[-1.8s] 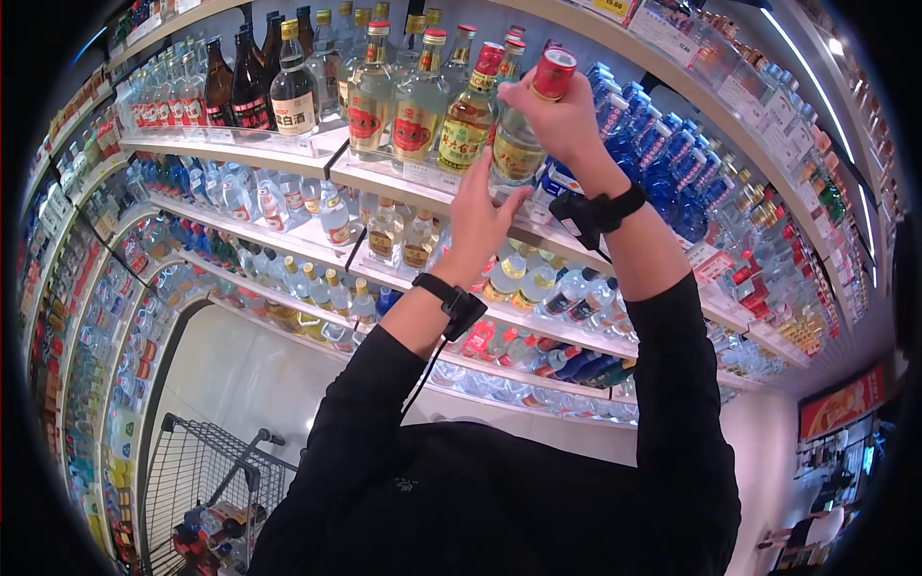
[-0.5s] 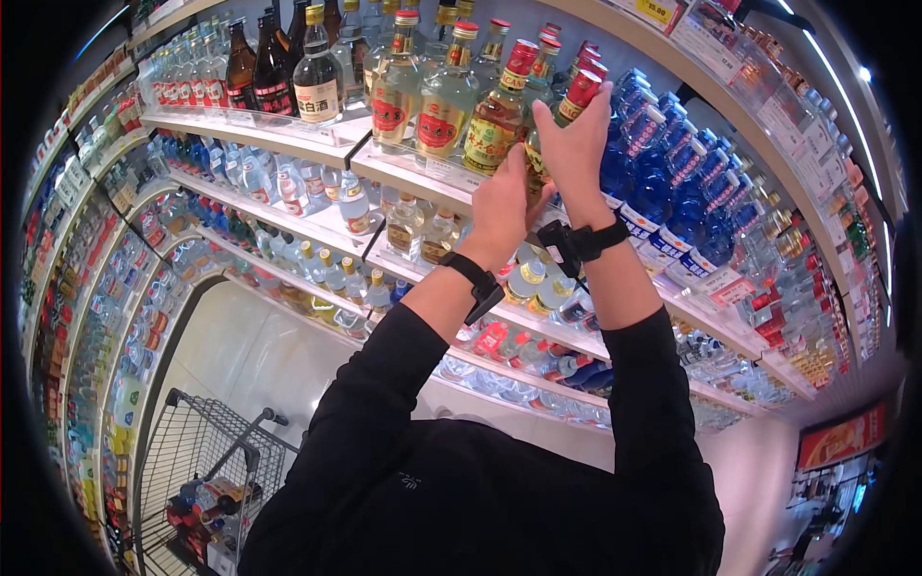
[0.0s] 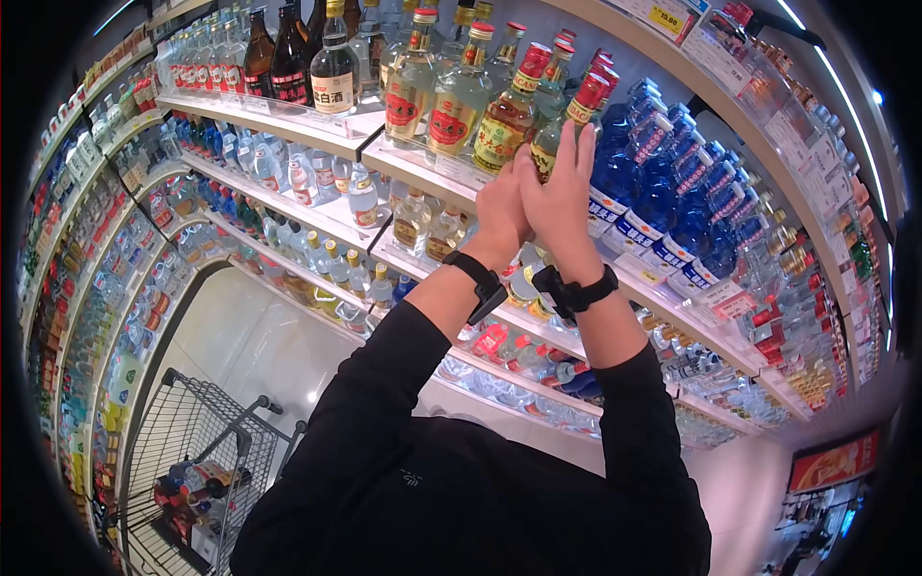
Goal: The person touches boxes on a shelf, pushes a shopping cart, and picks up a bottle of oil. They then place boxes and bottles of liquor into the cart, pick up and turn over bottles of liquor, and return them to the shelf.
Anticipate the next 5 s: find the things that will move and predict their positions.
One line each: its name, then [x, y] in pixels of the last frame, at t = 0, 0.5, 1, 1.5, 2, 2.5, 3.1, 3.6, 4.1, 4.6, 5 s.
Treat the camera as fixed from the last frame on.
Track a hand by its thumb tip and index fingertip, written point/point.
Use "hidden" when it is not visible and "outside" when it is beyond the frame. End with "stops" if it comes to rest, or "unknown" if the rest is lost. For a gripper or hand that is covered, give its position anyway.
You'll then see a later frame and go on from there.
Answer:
left hand: [540, 188]/[524, 146] [553, 185]/[533, 164] [557, 186]/[540, 155] [558, 194]/[541, 158] [571, 197]/[540, 160] [515, 244]/[492, 206] [364, 517]/[359, 524] [325, 513]/[319, 506] outside [296, 559]/[294, 557] [269, 550]/[268, 550]
right hand: [529, 161]/[572, 124] [519, 177]/[569, 138] [516, 192]/[566, 149] [518, 193]/[566, 150] [505, 253]/[538, 205] [509, 339]/[522, 306] [505, 436]/[509, 431] [441, 394]/[442, 394] [380, 452]/[387, 444] [329, 453]/[335, 446] [246, 439]/[253, 425]

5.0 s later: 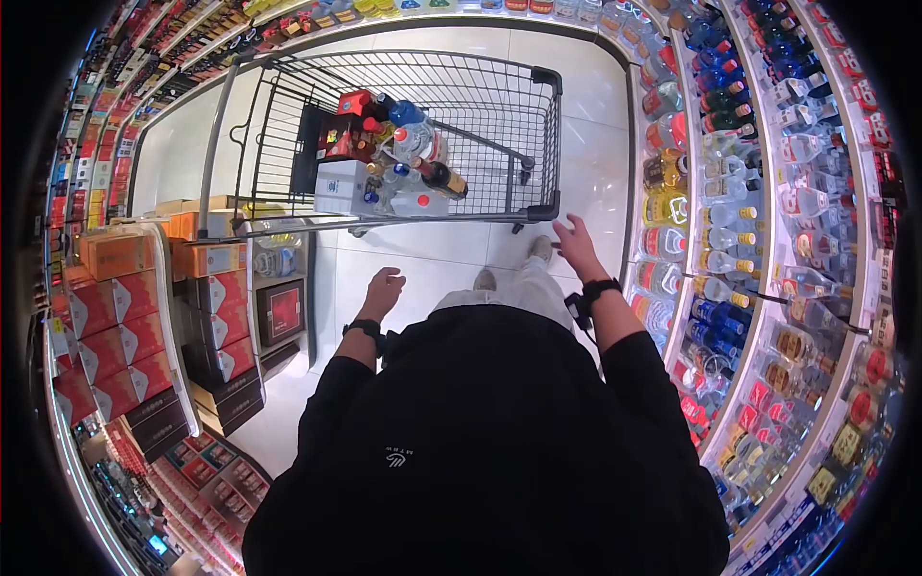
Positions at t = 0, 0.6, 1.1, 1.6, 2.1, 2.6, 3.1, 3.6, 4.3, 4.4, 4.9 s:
metal wire shopping cart: [406, 147] [411, 154] [414, 141] [407, 127] [396, 111] stops
dark brown bottle with cream label: [439, 177] [439, 177] [439, 177] [439, 177] [459, 152] [458, 127] [437, 79] [421, 75] stops
left hand: [404, 279]/[399, 273] [402, 234]/[394, 231] [385, 162]/[378, 159] [429, 120]/[420, 110] [444, 130]/[446, 106] [446, 106]/[446, 100] [434, 64]/[429, 63] [423, 62]/[419, 68] [408, 70]/[396, 70] [412, 90]/[396, 81] [421, 112]/[402, 98]
right hand: [553, 223]/[564, 218] [551, 186]/[560, 181] [557, 160]/[568, 160] [560, 127]/[581, 136] [536, 121]/[561, 112] [559, 159]/[583, 155] [574, 184]/[599, 183] [585, 206]/[610, 208] [570, 192]/[592, 193] [567, 192]/[590, 190] [566, 207]/[588, 207]

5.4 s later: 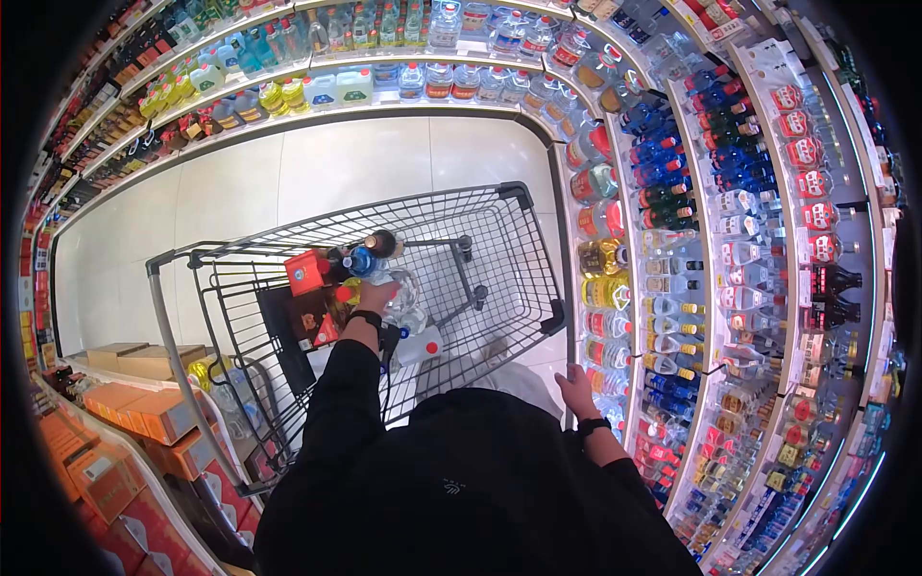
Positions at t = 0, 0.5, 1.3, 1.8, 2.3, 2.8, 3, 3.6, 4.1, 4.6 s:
large clear plastic liquor jug with red cap and red-cream label: [399, 295] [415, 294] [444, 338] [478, 386] [516, 372] [546, 346] [535, 351] [512, 347] [504, 345] [492, 343]
left hand: [400, 287]/[378, 280] [436, 281]/[427, 280] [593, 364]/[564, 328] [551, 359]/[536, 320] [455, 309]/[487, 290] [442, 350]/[491, 297] [454, 394]/[443, 307] [433, 379]/[447, 311] [429, 364]/[443, 302] [402, 344]/[453, 304]
right hand: [556, 376]/[569, 367] [542, 360]/[552, 348] [519, 359]/[518, 321] [486, 378]/[502, 373] [641, 352]/[624, 354] [722, 268]/[703, 284] [717, 266]/[705, 290] [690, 241]/[659, 253] [666, 237]/[636, 265] [627, 268]/[614, 273]

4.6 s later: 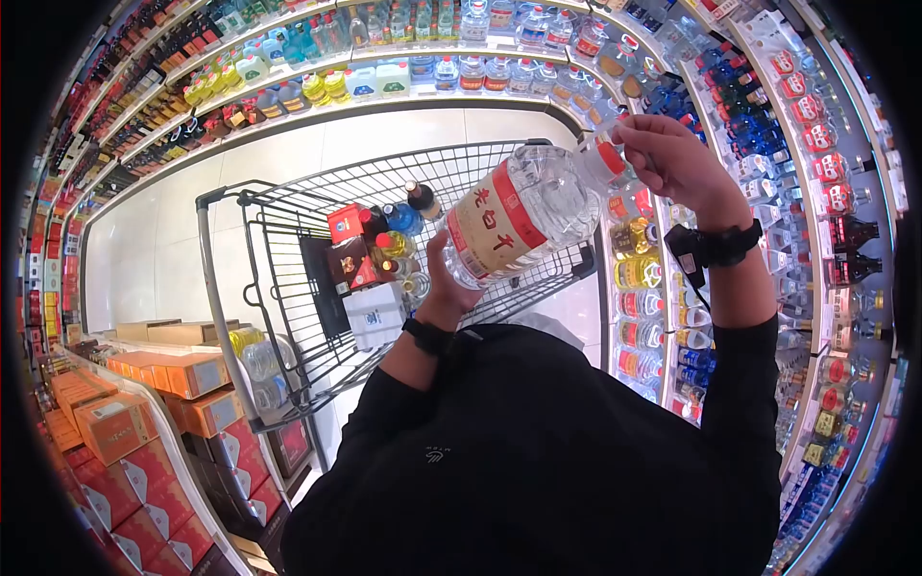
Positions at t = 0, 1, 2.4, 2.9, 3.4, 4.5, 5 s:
metal wire shopping cart: [406, 255] [406, 255] [417, 220] [427, 206] [423, 175] [406, 151] [397, 140]
large clear plastic liquor jug with red cap and red-cream label: [521, 213] [552, 221] [658, 166] [658, 189] [661, 189] [589, 45] [564, 26]
left hand: [440, 225]/[487, 203] [485, 213]/[527, 210] [535, 258]/[527, 254] [546, 221]/[535, 219] [535, 166]/[522, 178] [500, 103]/[492, 117] [491, 93]/[485, 107]
right hand: [626, 128]/[617, 139] [629, 159]/[640, 187] [681, 148]/[692, 158] [667, 178]/[670, 185] [671, 180]/[674, 186] [606, 32]/[610, 36] [571, 7]/[574, 9]

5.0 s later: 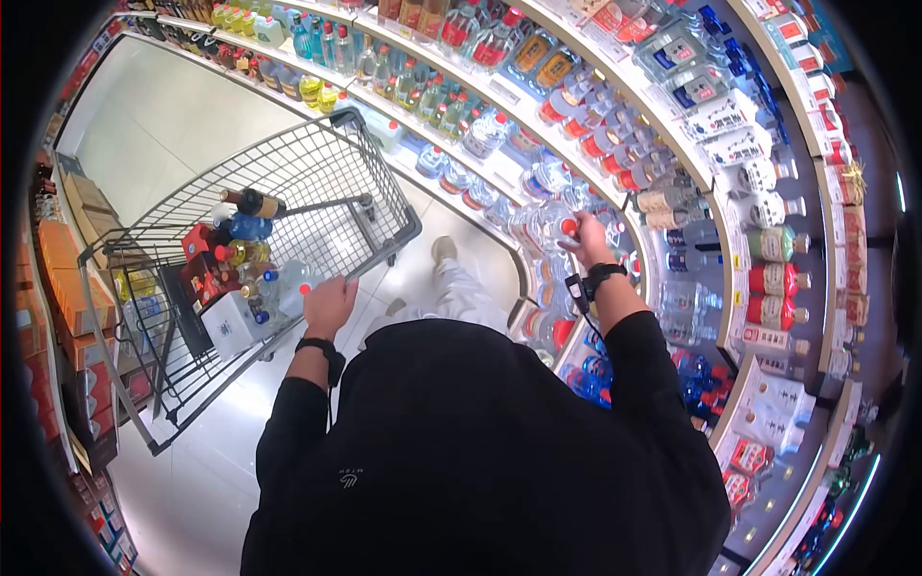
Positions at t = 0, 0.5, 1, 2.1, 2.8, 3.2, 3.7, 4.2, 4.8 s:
metal wire shopping cart: [267, 248] [272, 236] [270, 243] [270, 243] [270, 243] [257, 255] [259, 256] [241, 251] [223, 243]
large clear plastic liquor jug with red cap and red-cream label: [546, 229] [538, 168] [529, 152] [513, 156] [485, 131] stops
left hand: [355, 283]/[342, 292] [363, 270]/[347, 278] [367, 273]/[346, 276] [375, 268]/[348, 268] [322, 276]/[304, 276] [169, 367]/[156, 371] [128, 393]/[145, 412] [129, 392]/[146, 410] [127, 386]/[146, 403]
right hand: [576, 214]/[576, 220] [553, 160]/[550, 161] [545, 139]/[543, 144] [517, 154]/[524, 144] [502, 168]/[512, 147] [394, 217]/[409, 200] [380, 246]/[402, 209] [358, 221]/[383, 191] [301, 230]/[313, 207]

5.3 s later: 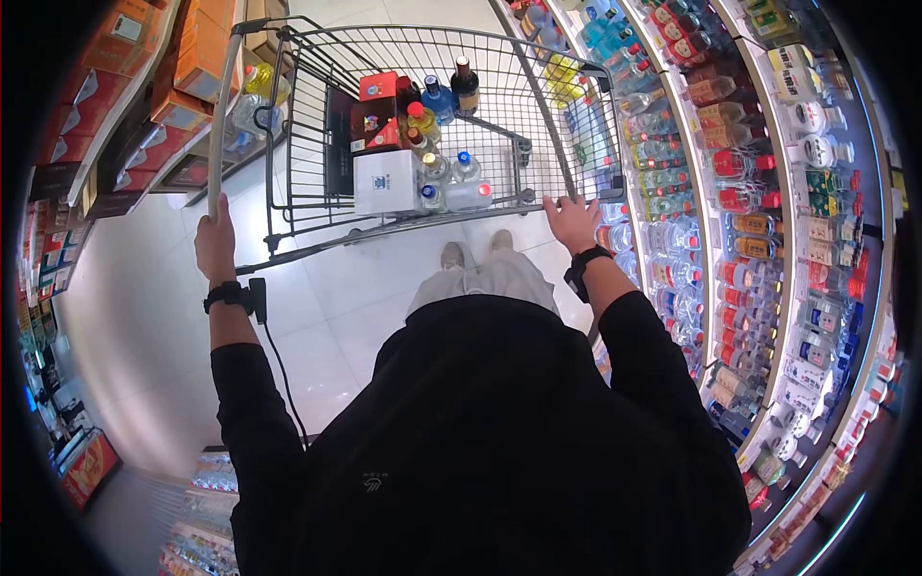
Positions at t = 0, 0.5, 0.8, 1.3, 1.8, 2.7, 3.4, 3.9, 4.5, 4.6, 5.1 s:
metal wire shopping cart: [435, 137] [432, 144] [429, 160] [421, 174] [421, 172] [438, 126] stops
clear glass liquor bottle with blue cap and navy label: [465, 166] [465, 166] [465, 166] [464, 176] [473, 140] [552, 163] [670, 329] [714, 470] [695, 529] [696, 526] [727, 480]
left hand: [224, 195]/[218, 223] [226, 192]/[218, 224] [228, 195]/[217, 223] [228, 199]/[215, 219] [225, 198]/[214, 217] [279, 180]/[259, 130] [631, 336]/[640, 277] [694, 459]/[696, 444] [666, 548]/[696, 505] [668, 543]/[697, 502] [724, 484]/[728, 454]
right hand: [546, 199]/[562, 199] [524, 187]/[532, 173] [482, 177]/[478, 155] [460, 181]/[453, 168] [467, 148]/[466, 141] [614, 132]/[602, 138] [751, 317]/[734, 322] [769, 476]/[763, 474] [724, 535]/[719, 535] [723, 532]/[719, 534] [750, 484]/[747, 487]

